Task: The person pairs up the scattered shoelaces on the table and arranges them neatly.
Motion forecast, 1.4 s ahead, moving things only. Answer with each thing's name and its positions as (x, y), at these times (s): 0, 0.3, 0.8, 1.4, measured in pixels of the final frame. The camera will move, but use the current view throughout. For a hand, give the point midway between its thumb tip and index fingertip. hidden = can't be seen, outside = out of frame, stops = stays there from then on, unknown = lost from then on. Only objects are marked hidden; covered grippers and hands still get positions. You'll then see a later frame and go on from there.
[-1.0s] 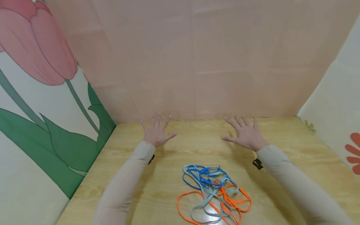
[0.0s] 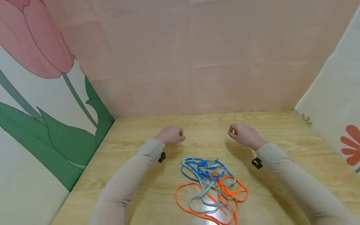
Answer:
left hand: (190, 139) (207, 150) (209, 176) (207, 162)

